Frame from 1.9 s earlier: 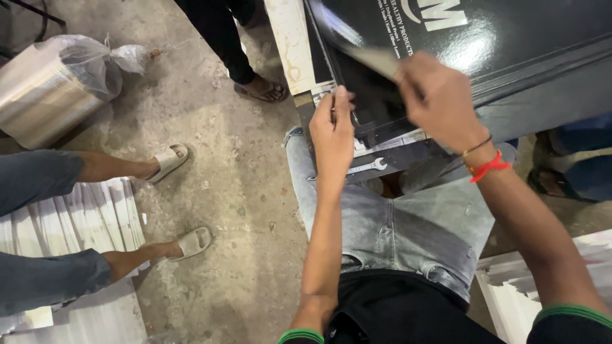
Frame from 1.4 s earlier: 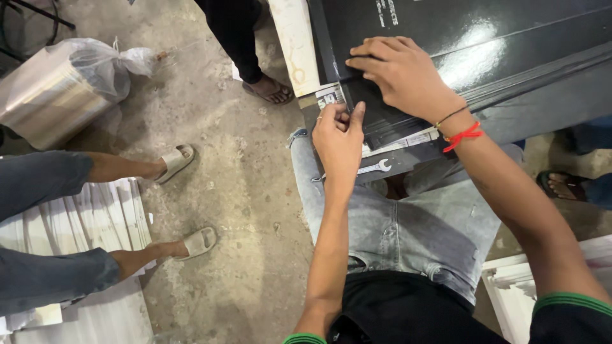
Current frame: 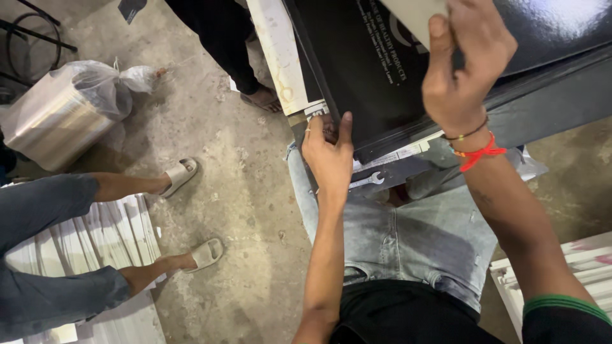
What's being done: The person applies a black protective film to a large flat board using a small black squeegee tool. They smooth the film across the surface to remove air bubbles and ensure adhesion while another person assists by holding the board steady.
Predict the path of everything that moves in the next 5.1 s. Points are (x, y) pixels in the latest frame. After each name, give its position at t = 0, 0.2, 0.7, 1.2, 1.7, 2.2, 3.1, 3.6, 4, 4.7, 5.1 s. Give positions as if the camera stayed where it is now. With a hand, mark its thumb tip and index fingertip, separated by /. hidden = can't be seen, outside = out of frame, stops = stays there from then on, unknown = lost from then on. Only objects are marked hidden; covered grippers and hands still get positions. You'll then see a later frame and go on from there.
glossy black sheet with M logo: (516, 24) (450, 34) (441, 37) (449, 33) outside hidden hidden hidden hidden hidden hidden
glossy black sheet with M logo: hidden hidden hidden hidden (483, 72) (432, 35) (455, 37) (447, 24) (438, 13) hidden hidden
glossy black sheet with M logo: hidden hidden hidden hidden hidden hidden hidden hidden (537, 40) outside outside
left hand: (348, 114)/(335, 122) (345, 116)/(332, 116) (337, 118)/(333, 126) (342, 121)/(330, 134) (338, 129)/(328, 151) (330, 128)/(333, 135) (332, 114)/(344, 134) (347, 122)/(348, 132) (349, 120)/(347, 136) (336, 115)/(342, 139) (351, 120)/(349, 133)
right hand: (433, 29)/(431, 22) (348, 97)/(349, 76) (353, 136)/(348, 104) (354, 108)/(361, 99) (351, 121)/(380, 116) (357, 136)/(370, 116) (374, 105)/(376, 95) (359, 73)/(356, 69) (371, 115)/(373, 99) (379, 108)/(385, 98) (386, 98)/(391, 90)

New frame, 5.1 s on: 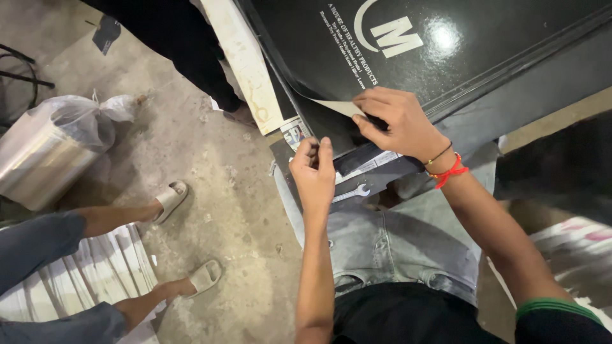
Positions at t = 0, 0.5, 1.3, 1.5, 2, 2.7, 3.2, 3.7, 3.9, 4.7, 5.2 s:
glossy black sheet with M logo: (416, 43) (395, 59) (360, 59) (360, 59) hidden hidden hidden hidden hidden hidden hidden
glossy black sheet with M logo: hidden hidden (445, 81) (428, 75) (417, 48) (396, 43) (391, 48) (391, 48) (391, 48) hidden hidden
glossy black sheet with M logo: hidden hidden hidden hidden hidden (449, 81) (445, 81) (449, 82) (449, 83) (439, 54) (397, 31)
left hand: (327, 140)/(327, 152) (331, 137)/(330, 149) (321, 135)/(326, 158) (320, 137)/(329, 157) (332, 140)/(331, 155) (326, 139)/(329, 155) (302, 143)/(309, 143) (314, 140)/(302, 135) (315, 141)/(308, 136) (324, 148)/(319, 136) (317, 159)/(311, 159)
right hand: (356, 117)/(360, 109) (335, 103)/(326, 92) (354, 138)/(352, 122) (354, 128)/(356, 119) (362, 110)/(369, 104) (328, 128)/(321, 108) (348, 123)/(357, 118) (349, 120)/(360, 119) (349, 122)/(359, 119) (367, 79)/(370, 75) (319, 139)/(317, 129)

